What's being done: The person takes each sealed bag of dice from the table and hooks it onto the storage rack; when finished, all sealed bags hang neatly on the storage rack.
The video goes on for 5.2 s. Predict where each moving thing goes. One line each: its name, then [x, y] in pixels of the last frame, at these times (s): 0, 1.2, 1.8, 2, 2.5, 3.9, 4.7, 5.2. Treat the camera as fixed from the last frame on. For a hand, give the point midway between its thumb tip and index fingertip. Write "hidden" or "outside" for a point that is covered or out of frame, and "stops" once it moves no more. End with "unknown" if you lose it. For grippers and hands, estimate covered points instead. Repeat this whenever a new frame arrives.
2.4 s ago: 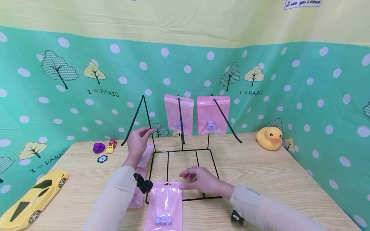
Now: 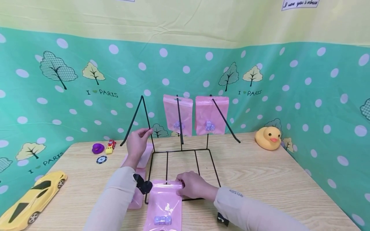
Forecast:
pink sealed bag of dice: [164, 207] [171, 200] [178, 185] [181, 179] [182, 177] [181, 152] [179, 133] [178, 125]
right hand: [175, 193] [179, 182] [187, 169] [190, 163] [194, 157] [192, 135] [189, 119] [187, 113]

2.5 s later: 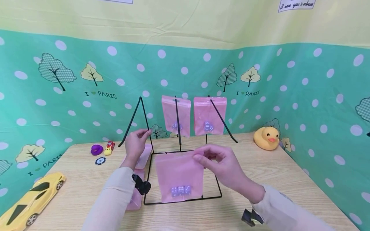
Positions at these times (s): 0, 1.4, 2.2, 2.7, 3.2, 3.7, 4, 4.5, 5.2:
pink sealed bag of dice: [180, 178] [179, 153] [177, 133] [176, 126] [177, 120] [176, 118] stops
right hand: [192, 157] [190, 136] [187, 120] [185, 114] [185, 110] [184, 107] [184, 107] [186, 107] [187, 123]

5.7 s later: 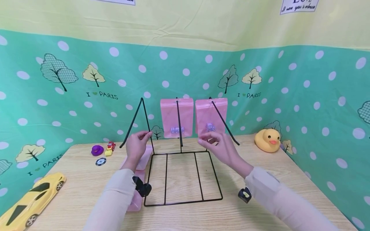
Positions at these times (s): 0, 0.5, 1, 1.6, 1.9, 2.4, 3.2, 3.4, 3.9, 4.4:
right hand: [197, 141] [205, 150] [209, 151] [207, 147] stops

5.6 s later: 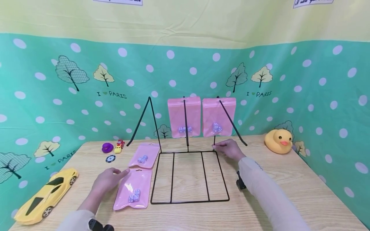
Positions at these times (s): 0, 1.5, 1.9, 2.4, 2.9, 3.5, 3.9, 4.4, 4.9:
pink sealed bag of dice: [134, 189] [134, 189] [136, 191] [137, 193] [134, 195] hidden hidden [128, 175] [127, 170]
left hand: [120, 174] [125, 176] [126, 175] [125, 174] [124, 174] [125, 169] [118, 164] [107, 158] [106, 151]

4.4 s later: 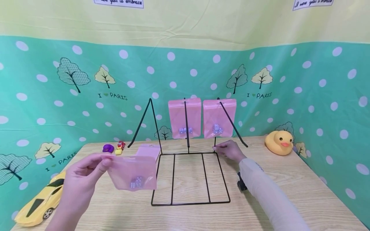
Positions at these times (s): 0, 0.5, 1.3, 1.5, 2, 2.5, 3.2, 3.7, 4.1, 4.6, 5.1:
pink sealed bag of dice: [132, 173] [131, 168] [137, 160] [138, 158] [141, 146] [145, 136] [147, 127] [148, 122] [148, 120] stops
left hand: [108, 159] [107, 152] [113, 147] [115, 144] [122, 131] [127, 123] [132, 112] [133, 107] [133, 105] [133, 104] [125, 108]

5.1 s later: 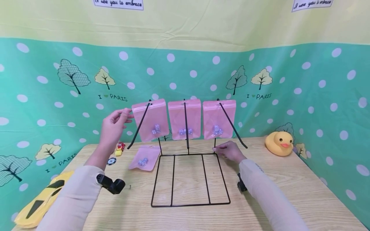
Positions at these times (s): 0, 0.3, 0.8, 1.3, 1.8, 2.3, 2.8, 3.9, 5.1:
pink sealed bag of dice: [145, 158] [145, 158] [145, 158] [145, 158] [146, 157] [146, 157] [147, 157] [147, 157] [132, 163]
left hand: [125, 109] [124, 121] [129, 143] [134, 153] [135, 156] [137, 157] [137, 155] [136, 149] [122, 156]

